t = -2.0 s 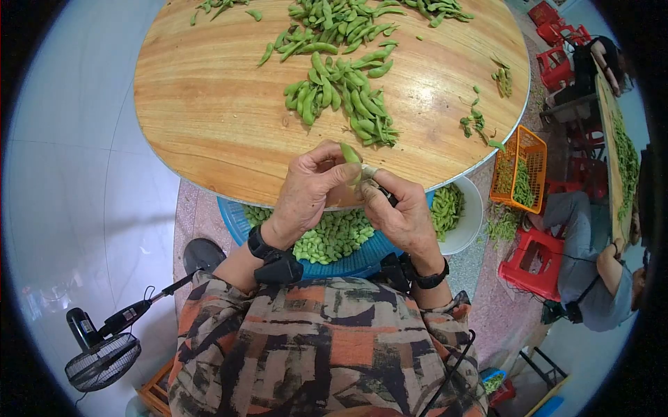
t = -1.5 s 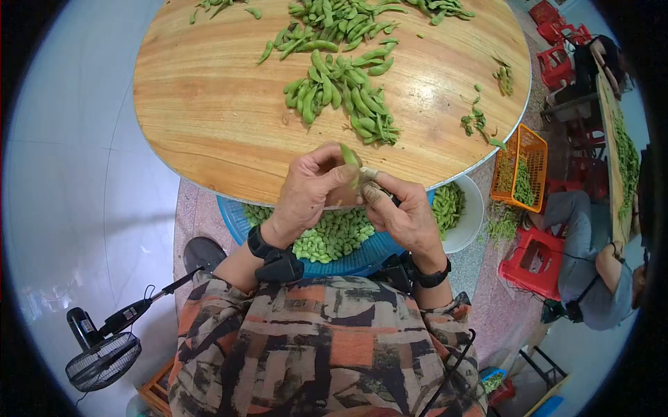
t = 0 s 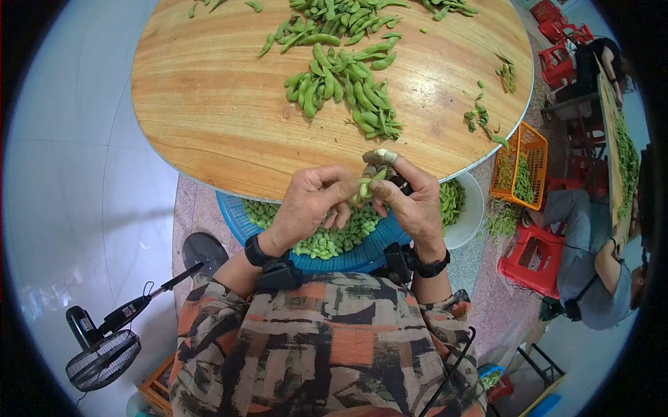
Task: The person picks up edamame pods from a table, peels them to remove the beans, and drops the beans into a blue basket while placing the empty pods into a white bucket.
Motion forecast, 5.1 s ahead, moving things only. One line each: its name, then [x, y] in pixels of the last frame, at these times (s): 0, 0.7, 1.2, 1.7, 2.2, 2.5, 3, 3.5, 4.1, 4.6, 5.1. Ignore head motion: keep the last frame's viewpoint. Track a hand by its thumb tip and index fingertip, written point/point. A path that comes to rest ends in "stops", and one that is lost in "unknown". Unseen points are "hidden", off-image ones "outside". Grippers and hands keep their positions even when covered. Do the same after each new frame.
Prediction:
small black peeling tool: [399, 182] [390, 185] [476, 194] [472, 191] [394, 166] [398, 168] [400, 178] [399, 183] [391, 192] [398, 179] [394, 182]
green edamame pod: [366, 188] [357, 189] [450, 200] hidden hidden hidden hidden hidden hidden hidden hidden
green edamame pod: hidden hidden hidden hidden [361, 149] [364, 166] [368, 178] [368, 165] [367, 170] [367, 175] [362, 176]
left hand: [357, 181]/[362, 194] [343, 197]/[359, 193] [344, 225]/[354, 228] [358, 132]/[366, 119] [354, 158]/[353, 156] [359, 170]/[360, 171] [363, 181]/[363, 185] [366, 172]/[362, 175] [369, 175]/[368, 178] [356, 174]/[365, 168] [348, 174]/[348, 169]
right hand: [371, 183]/[366, 160] [369, 183]/[366, 159] [464, 189]/[460, 174] [462, 181]/[463, 170] [374, 160]/[367, 145] [380, 165]/[365, 156] [384, 176]/[371, 171] [381, 180]/[371, 165] [379, 183]/[373, 166] [379, 175]/[380, 151] [376, 179]/[376, 154]

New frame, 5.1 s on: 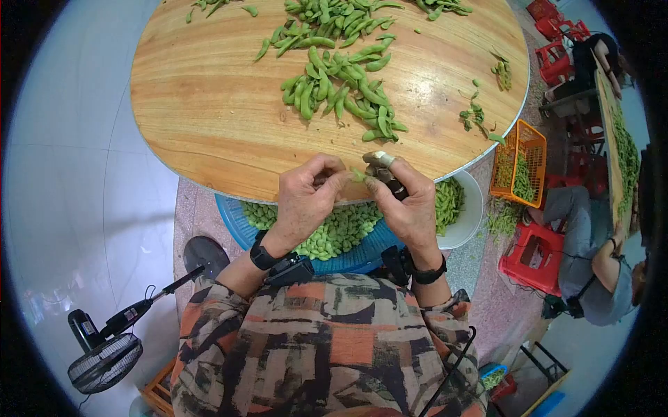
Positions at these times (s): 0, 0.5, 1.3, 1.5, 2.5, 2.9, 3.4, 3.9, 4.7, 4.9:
small black peeling tool: [389, 181] [399, 181] [445, 192] [399, 169] [393, 178] [396, 182] [393, 191] [395, 177] [376, 204] [390, 187]
green edamame pod: [372, 134] [372, 134] [374, 136] [370, 160] [372, 158] [370, 169] [366, 170] [370, 181] [360, 184] [358, 184]
left hand: [344, 175]/[344, 170] [351, 184]/[361, 186] [362, 142]/[362, 134] [358, 164]/[361, 172] [356, 163]/[352, 159] [355, 167]/[354, 164] [364, 182]/[363, 166] [365, 189]/[373, 187] [352, 182]/[364, 183] [352, 183]/[366, 177]
right hand: [372, 179]/[371, 154] [379, 192]/[375, 160] [432, 181]/[427, 170] [384, 163]/[372, 152] [376, 175]/[362, 169] [378, 178]/[364, 171] [377, 185]/[372, 175] [370, 179]/[370, 163] [363, 187]/[361, 168] [371, 181]/[369, 161]

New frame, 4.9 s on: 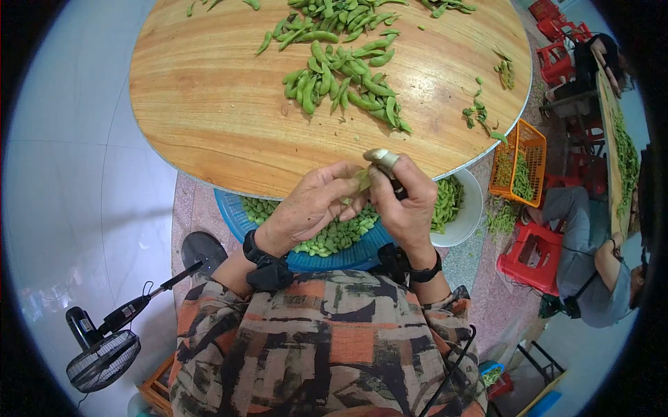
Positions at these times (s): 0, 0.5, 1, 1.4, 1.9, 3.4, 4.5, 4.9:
small black peeling tool: [394, 183] [451, 176] [480, 196] [389, 153] hidden [388, 178] [482, 203] [477, 187]
green edamame pod: [361, 180] [424, 193] hidden hidden hidden hidden hidden hidden
green edamame pod: hidden hidden hidden [360, 141] [365, 163] [364, 184] hidden hidden
left hand: [354, 179]/[369, 173] [355, 231]/[367, 228] [333, 95]/[331, 89] [346, 144]/[352, 145] [344, 157]/[357, 163] [361, 182]/[368, 193] [341, 181]/[344, 181] [339, 96]/[336, 87]
right hand: [374, 177]/[372, 157] [439, 172]/[437, 156] [476, 187]/[474, 175] [371, 152]/[357, 138] [380, 161]/[365, 155] [366, 175]/[364, 156] [466, 201]/[467, 193] [471, 179]/[471, 170]

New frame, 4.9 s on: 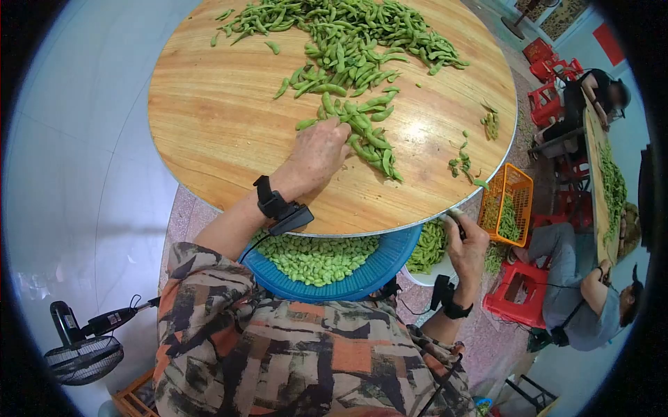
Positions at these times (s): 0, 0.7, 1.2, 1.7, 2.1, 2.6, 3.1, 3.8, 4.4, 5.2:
small black peeling tool: [458, 227] [387, 205] [388, 210] [387, 208] [382, 216] [378, 225] [420, 222] [423, 213] [408, 214] [387, 216]
green edamame pod: hidden [360, 192] [361, 197] [358, 205] [357, 203] [362, 206] [395, 218] hidden hidden hidden
green edamame pod: hidden [359, 164] [359, 164] [359, 164] [359, 164] [359, 164] [359, 164] [372, 163] [369, 202] [361, 202]
left hand: [345, 146]/[342, 138] [349, 200]/[352, 201] [349, 195]/[352, 195] [361, 206]/[357, 214] [349, 203]/[355, 217] [353, 202]/[369, 203] [351, 223]/[369, 216] [368, 169]/[367, 161] [358, 196]/[362, 204] [352, 198]/[351, 214]
right hand: [452, 220]/[453, 212] [370, 201]/[362, 190] [371, 206]/[364, 198] [370, 208]/[360, 201] [371, 210]/[367, 198] [368, 214]/[369, 196] [409, 219]/[405, 206] [411, 207]/[411, 192] [382, 201]/[370, 196] [371, 211]/[368, 203]

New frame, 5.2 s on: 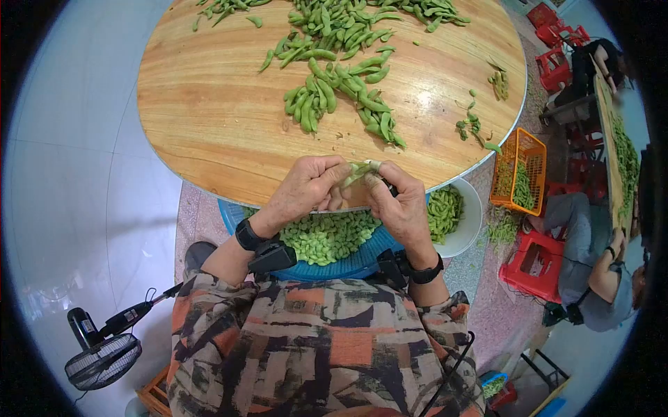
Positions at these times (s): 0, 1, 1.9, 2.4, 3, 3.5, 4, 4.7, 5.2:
small black peeling tool: [388, 187] [371, 197] [465, 203] [384, 172] [386, 179] [386, 190] [406, 184] [389, 184] [396, 189]
green edamame pod: [358, 172] [343, 175] hidden hidden hidden hidden hidden hidden hidden
green edamame pod: hidden hidden [301, 114] [350, 158] [358, 175] [359, 171] [371, 172] stops
left hand: [347, 169]/[348, 187] [342, 179]/[352, 170] [292, 120]/[289, 115] [338, 166]/[343, 164] [346, 175]/[348, 177] [356, 177]/[356, 166] [357, 181]/[364, 182] [351, 186]/[355, 193] [356, 183]/[366, 183]
right hand: [370, 182]/[367, 174] [359, 184]/[356, 171] [457, 199]/[455, 185] [363, 166]/[354, 153] [367, 177]/[354, 170] [369, 185]/[364, 171] [383, 177]/[380, 160] [376, 182]/[366, 185] [378, 186]/[368, 183]

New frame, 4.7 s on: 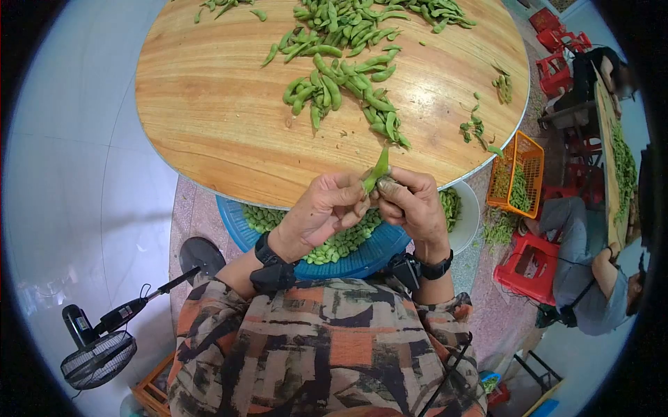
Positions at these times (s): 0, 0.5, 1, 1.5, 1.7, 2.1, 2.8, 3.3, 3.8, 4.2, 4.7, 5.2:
small black peeling tool: [395, 185] [402, 190] [389, 202] [483, 220] [483, 212] [451, 204] [387, 179] [396, 188] [395, 195] [393, 197] [381, 204] [385, 202]
green edamame pod: hidden hidden hidden hidden hidden hidden [357, 160] [363, 170] [362, 184] stops
small green edamame pod: hidden hidden hidden hidden hidden hidden hidden [346, 180] [346, 173] [333, 178] [353, 170] [353, 170]
bunch of edamame pods: [380, 112] [380, 112] [380, 112] [380, 112] [378, 119] [349, 119] [339, 115] stops
left hand: [356, 186]/[360, 193] [362, 183]/[371, 183] [354, 186]/[363, 167] [365, 158]/[385, 143] [378, 139]/[394, 131] [334, 136]/[340, 126] [339, 150]/[339, 146] [349, 177]/[349, 168] [353, 183]/[363, 186] [345, 181]/[333, 153] [361, 195]/[350, 187] [349, 195]/[346, 184]
right hand: [382, 182]/[371, 185] [383, 187]/[374, 183] [374, 192]/[371, 182] [480, 218]/[482, 205] [479, 209]/[481, 195] [439, 196]/[437, 182] [364, 170]/[353, 157] [378, 180]/[364, 168] [373, 191]/[360, 183] [373, 194]/[364, 184] [368, 195]/[366, 180] [367, 197]/[363, 186]

